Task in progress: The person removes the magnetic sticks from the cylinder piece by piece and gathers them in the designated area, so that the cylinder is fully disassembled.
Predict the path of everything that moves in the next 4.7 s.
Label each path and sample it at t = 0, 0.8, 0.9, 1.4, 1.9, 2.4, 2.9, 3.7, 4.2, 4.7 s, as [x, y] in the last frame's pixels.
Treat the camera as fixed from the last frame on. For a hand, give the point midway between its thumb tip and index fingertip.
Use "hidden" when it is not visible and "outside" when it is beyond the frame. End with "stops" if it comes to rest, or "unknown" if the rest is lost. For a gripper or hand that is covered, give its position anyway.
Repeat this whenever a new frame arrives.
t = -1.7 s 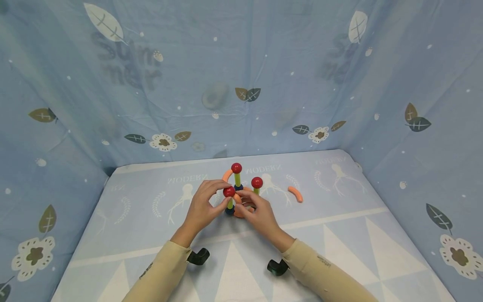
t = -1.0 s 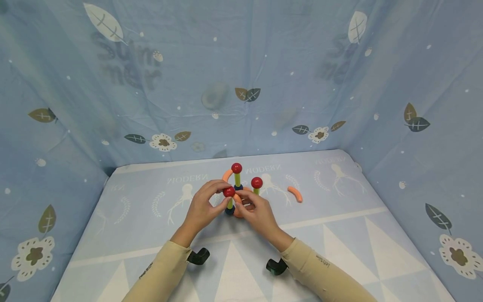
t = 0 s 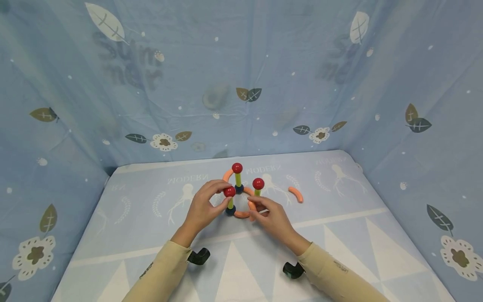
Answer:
orange curved magnetic stick: [252, 206] [283, 206] [284, 206] [289, 202] [289, 202] hidden hidden [291, 204] stops
left hand: [229, 193] [229, 193] [229, 193] [228, 193] [228, 193] [218, 188] [213, 198] [226, 209] [228, 212] [232, 215]
right hand: [246, 205] [278, 199] [279, 198] [283, 199] [284, 198] [279, 198] [265, 204] [255, 204] [256, 202] [256, 198]

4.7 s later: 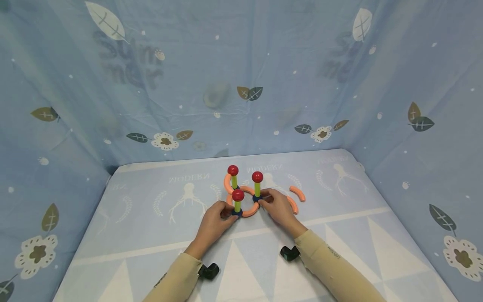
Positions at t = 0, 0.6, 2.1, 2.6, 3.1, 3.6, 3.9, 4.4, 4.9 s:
orange curved magnetic stick: [227, 182] [229, 186] [230, 186] [230, 186] [230, 186] [230, 189] [231, 190] [233, 192] [236, 193]
red magnetic ball: [233, 170] [231, 172] [230, 172] [230, 173] [230, 172] [227, 175] [226, 175] [226, 177] [224, 181]
left hand: [233, 214] [236, 215] [222, 198] [225, 191] [229, 190] [228, 193] [229, 193] [227, 195] [225, 198]
right hand: [257, 197] [257, 193] [254, 206] [243, 213] [241, 213] [243, 213] [243, 213] [246, 212] [249, 210]

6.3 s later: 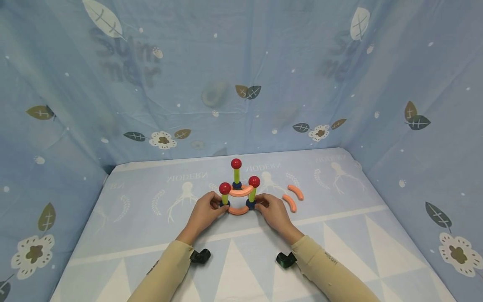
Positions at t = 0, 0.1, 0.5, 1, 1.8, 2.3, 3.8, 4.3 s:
left hand: [223, 206] [222, 206] [221, 205] [210, 189] [243, 195] [241, 197] stops
right hand: [252, 202] [252, 202] [253, 201] [258, 187] [251, 181] stops

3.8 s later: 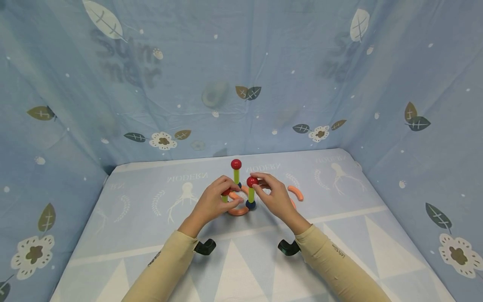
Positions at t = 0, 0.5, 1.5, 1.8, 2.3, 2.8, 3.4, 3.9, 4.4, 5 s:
orange curved magnetic stick: [235, 196] [235, 196] [236, 198] [236, 198] [236, 197] [235, 199] [235, 198] [239, 198] [248, 206] [277, 203]
left hand: [239, 197] [239, 194] [221, 184] [219, 186] [223, 190] stops
right hand: [249, 181] [251, 181] [257, 203] [251, 208] [237, 202] [231, 199] [231, 197] [233, 197] [242, 206] [273, 202]

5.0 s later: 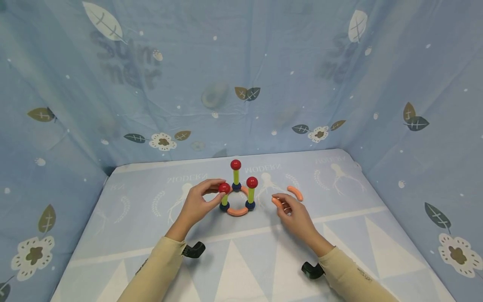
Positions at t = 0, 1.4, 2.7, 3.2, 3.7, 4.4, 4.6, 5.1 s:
orange curved magnetic stick: [277, 203] [308, 190] stops
right hand: [273, 202] [308, 190] [302, 190] [287, 197] [269, 208] [242, 208] [236, 205] [225, 192]

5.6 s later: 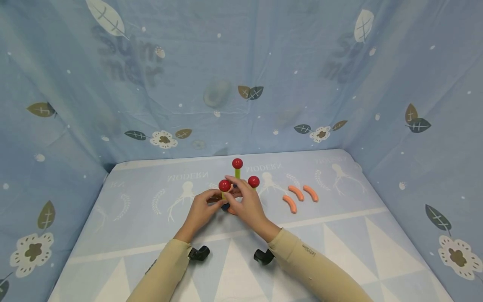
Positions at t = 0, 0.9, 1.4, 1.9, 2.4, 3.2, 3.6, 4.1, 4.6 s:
red magnetic ball: [225, 185] [223, 192] [229, 200] [245, 206] [261, 205] [269, 176] [267, 170] stops
right hand: [222, 186] [220, 194] [226, 202] [242, 209] [259, 207] [266, 177] [264, 169] stops

